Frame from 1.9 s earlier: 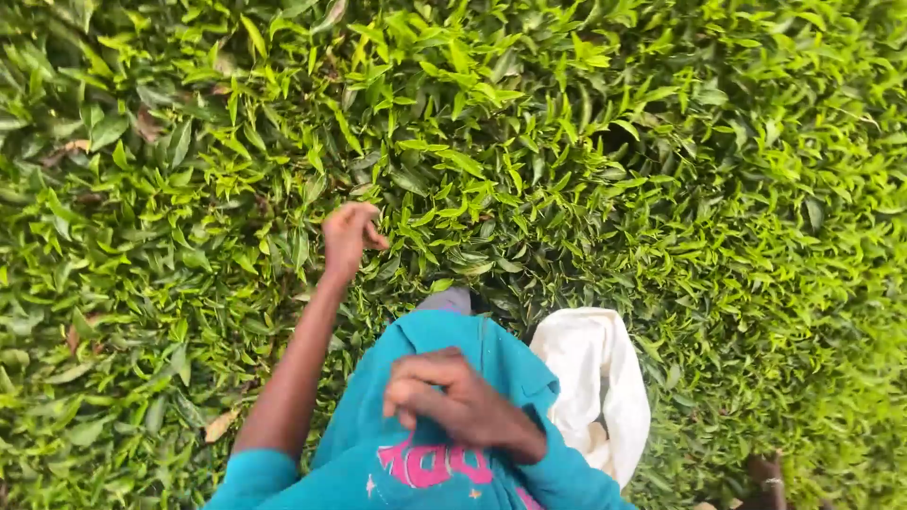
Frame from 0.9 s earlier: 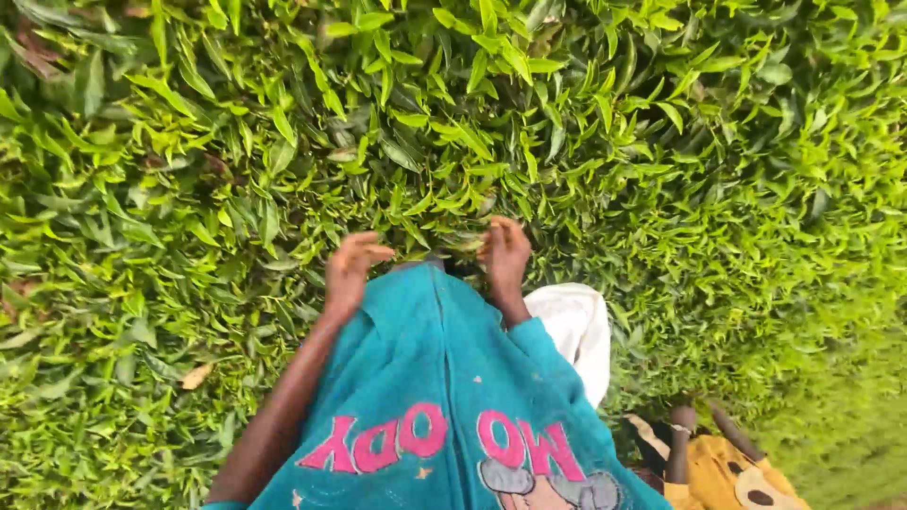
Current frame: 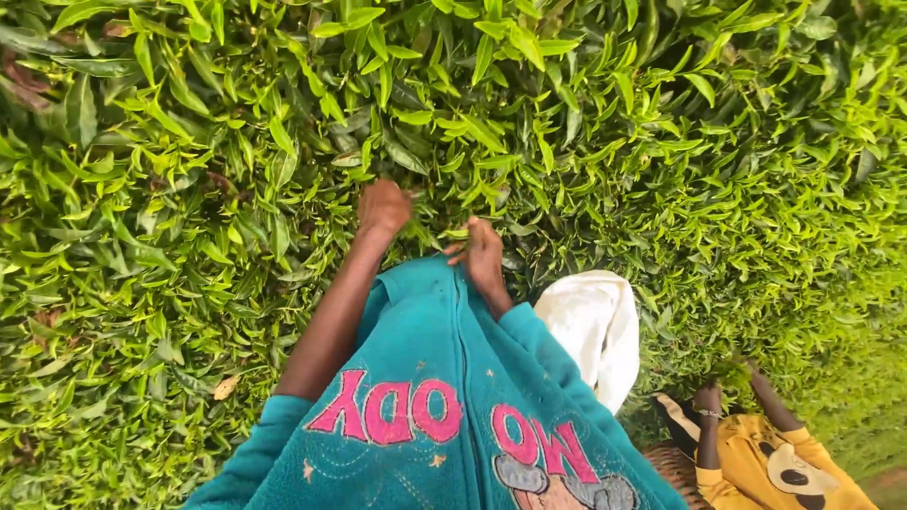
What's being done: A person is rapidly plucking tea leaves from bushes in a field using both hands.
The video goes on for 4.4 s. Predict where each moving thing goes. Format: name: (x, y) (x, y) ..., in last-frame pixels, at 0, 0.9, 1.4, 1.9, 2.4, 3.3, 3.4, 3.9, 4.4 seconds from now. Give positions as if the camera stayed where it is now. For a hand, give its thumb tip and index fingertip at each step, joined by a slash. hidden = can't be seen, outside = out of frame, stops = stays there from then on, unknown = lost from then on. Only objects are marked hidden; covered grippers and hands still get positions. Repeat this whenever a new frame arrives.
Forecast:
bunch of plucked tea leaves: hidden (525, 166) (473, 152) (460, 170) (458, 160) (435, 91) (437, 101) (418, 34) (416, 36)
bunch of plucked tea leaves: hidden hidden (377, 192) (445, 137) (325, 154) (370, 54) (333, 32) (350, 71) outside
left hand: (411, 203)/(406, 215) (351, 139)/(355, 141) (364, 165)/(381, 182) (440, 110)/(452, 123) (307, 131)/(327, 131) (367, 22)/(373, 32) (337, 14)/(352, 18) (331, 30)/(348, 17) outside
right hand: (475, 218)/(462, 229) (530, 155)/(515, 163) (481, 152)/(468, 150) (480, 148)/(465, 161) (472, 126)/(457, 138) (464, 44)/(443, 51) (477, 19)/(445, 27) outside outside

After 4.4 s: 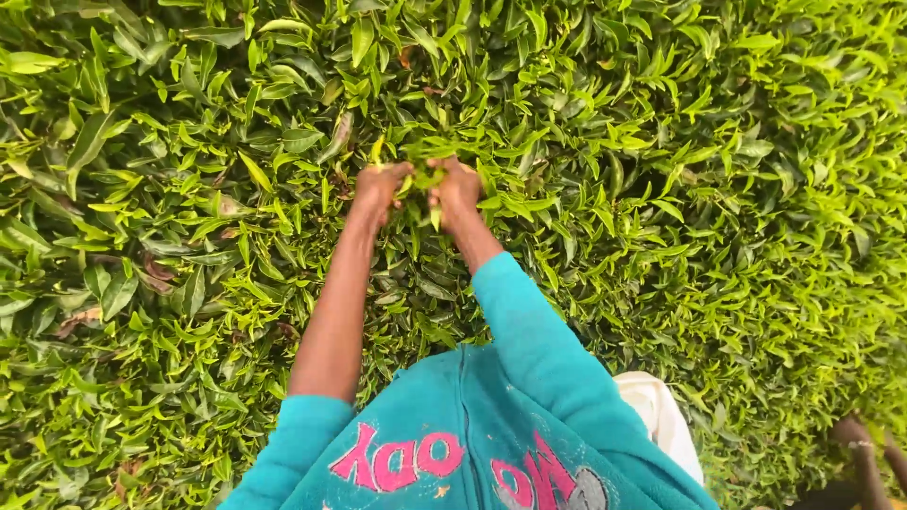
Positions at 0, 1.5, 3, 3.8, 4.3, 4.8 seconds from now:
bunch of plucked tea leaves: (434, 207) hidden (546, 154) (564, 200) (569, 211) (573, 226)
bunch of plucked tea leaves: (402, 186) (435, 145) (509, 134) (476, 69) (488, 78) (483, 39)
left hand: (409, 166)/(409, 171) (450, 135)/(451, 145) (506, 91)/(509, 123) (456, 47)/(468, 55) (476, 46)/(482, 75) (470, 18)/(477, 28)
right hand: (450, 162)/(431, 167) (486, 127)/(476, 147) (551, 148)/(538, 155) (572, 183)/(557, 196) (581, 195)/(566, 204) (586, 212)/(571, 219)

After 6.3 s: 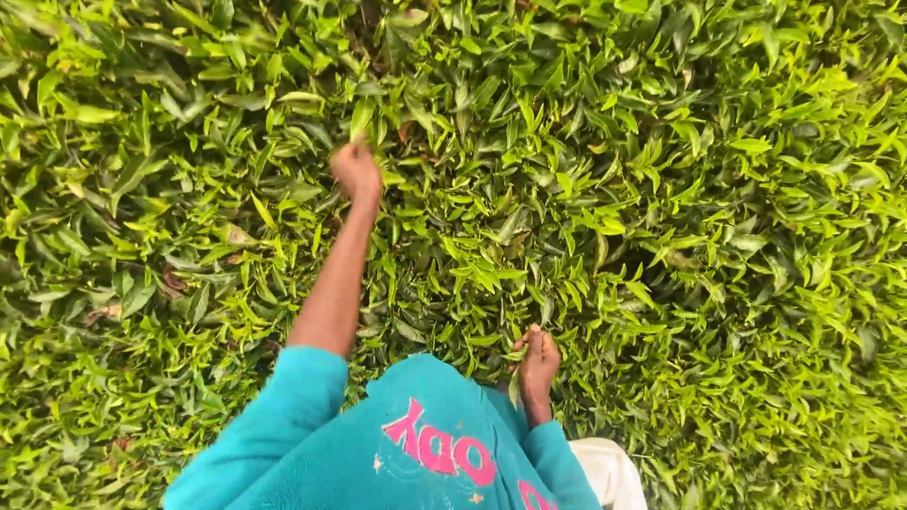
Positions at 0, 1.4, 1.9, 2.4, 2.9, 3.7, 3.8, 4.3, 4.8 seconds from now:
bunch of plucked tea leaves: (519, 357) (500, 392) (458, 330) (459, 322) (472, 387) (499, 324) (500, 341) (462, 317) (490, 391)
bunch of plucked tea leaves: (371, 159) (361, 239) (380, 297) (388, 329) (403, 325) (427, 319) (447, 305) (424, 313) (443, 330)
left hand: (362, 140)/(373, 149) (348, 204)/(362, 206) (380, 261)/(394, 269) (391, 311)/(397, 319) (428, 260)/(431, 272) (437, 305)/(437, 312) (452, 296)/(448, 301) (424, 302)/(428, 316) (461, 326)/(446, 331)
right hand: (537, 332)/(522, 338) (523, 363)/(505, 373) (478, 296)/(465, 292) (463, 311)/(456, 333) (490, 362)/(481, 354) (499, 321)/(494, 334) (501, 335)/(493, 341) (454, 319)/(452, 326) (492, 368)/(490, 376)

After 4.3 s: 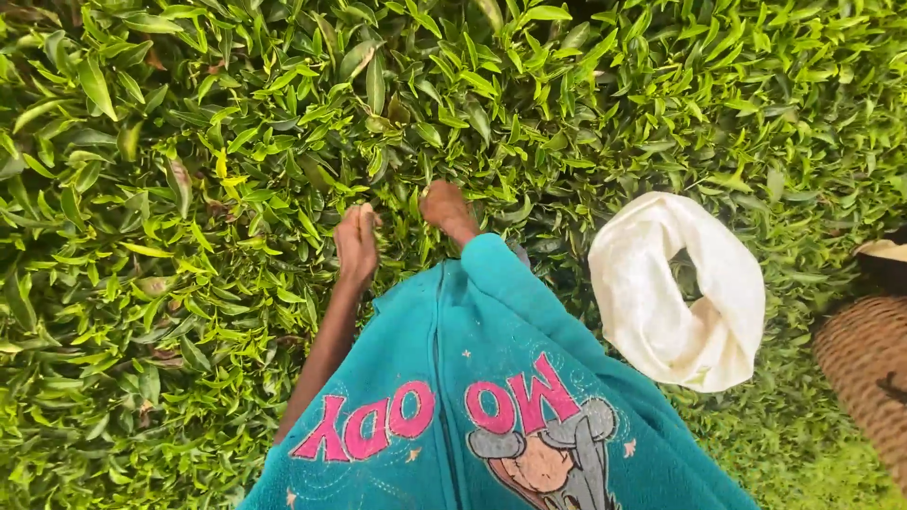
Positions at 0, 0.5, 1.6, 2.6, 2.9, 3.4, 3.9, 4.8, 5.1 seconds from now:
bunch of plucked tea leaves: (427, 194) (481, 241) (440, 247) (522, 195) (498, 198) (509, 164) (506, 135) (524, 104) (522, 102)
bunch of plucked tea leaves: (371, 221) (396, 222) (383, 267) (433, 275) (441, 202) (465, 191) (437, 150) (487, 152) (471, 144)
left hand: (361, 211)/(379, 220) (404, 205)/(406, 220) (375, 252)/(386, 246) (428, 240)/(440, 242) (450, 192)/(451, 187) (456, 171)/(470, 185) (431, 127)/(435, 145) (475, 127)/(485, 133) (461, 133)/(474, 128)
right hand: (420, 202)/(425, 210) (468, 218)/(470, 227) (435, 217)/(431, 236) (516, 176)/(510, 185) (494, 187)/(492, 202) (499, 135)/(499, 139) (502, 97)/(499, 112) (545, 60)/(512, 73) (538, 71)/(525, 73)

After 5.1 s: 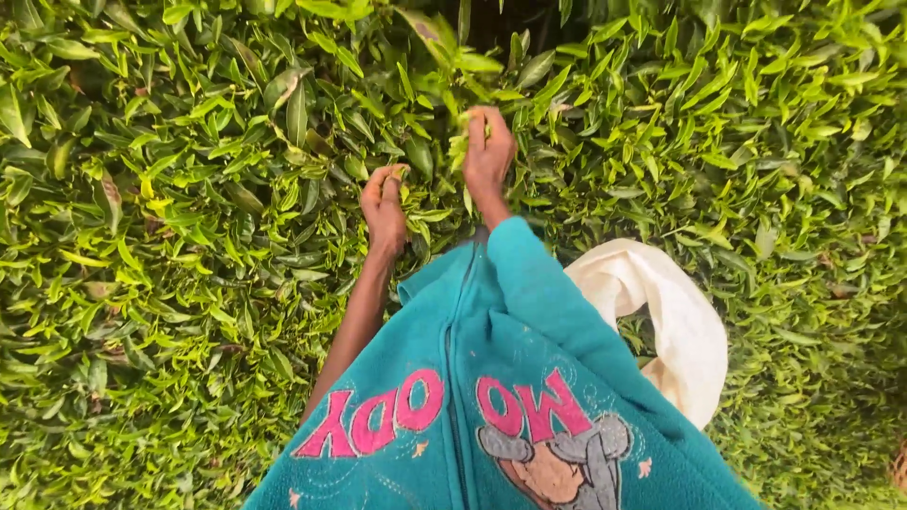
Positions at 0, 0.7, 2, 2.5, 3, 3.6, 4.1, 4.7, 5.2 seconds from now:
bunch of plucked tea leaves: (461, 144) (505, 150) (375, 32) (376, 41) (314, 16) outside outside outside outside
bunch of plucked tea leaves: (401, 184) (432, 139) (329, 63) (318, 64) (241, 7) (307, 52) outside outside outside
left hand: (390, 173)/(406, 167) (421, 110)/(426, 130) (320, 46)/(328, 40) (294, 40)/(307, 36) outside outside/(286, 24) outside outside outside
right hand: (477, 113)/(466, 114) (518, 106)/(507, 127) outside/(379, 9) outside/(369, 2) outside/(308, 1) outside outside outside outside

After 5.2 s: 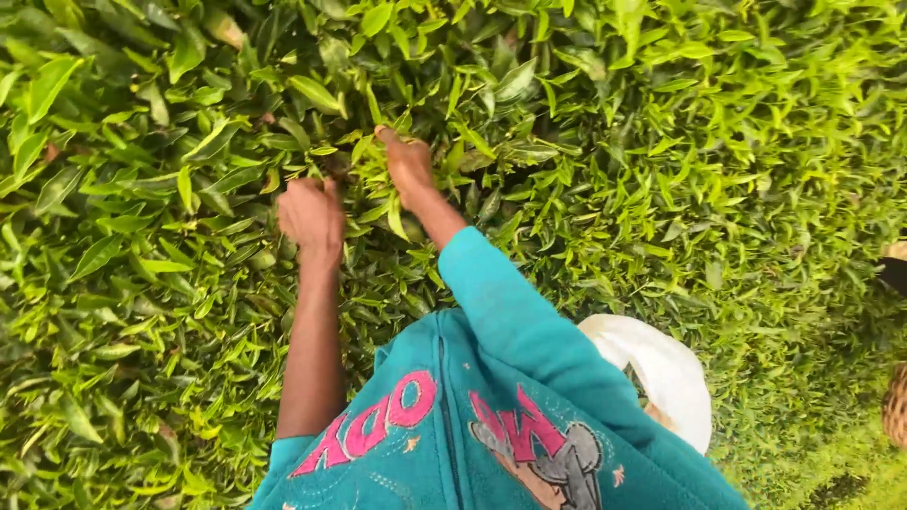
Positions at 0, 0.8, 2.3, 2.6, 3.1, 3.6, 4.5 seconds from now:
bunch of plucked tea leaves: (380, 177) (468, 156) (513, 317) (540, 320) (577, 309) (597, 296) (605, 272)
bunch of plucked tea leaves: (355, 230) (385, 210) (494, 170) (529, 202) (550, 248) (540, 264) (539, 277)
left hand: (329, 182)/(333, 200) (354, 177)/(372, 187) (539, 178)/(525, 194) (547, 175)/(539, 180) (563, 218)/(559, 227) (546, 229)/(558, 237) (550, 245)/(556, 251)
right hand: (375, 134)/(390, 147) (466, 134)/(476, 141) (526, 294)/(516, 298) (545, 298)/(553, 314) (594, 286)/(589, 287) (618, 275)/(603, 281) (617, 252)/(613, 242)

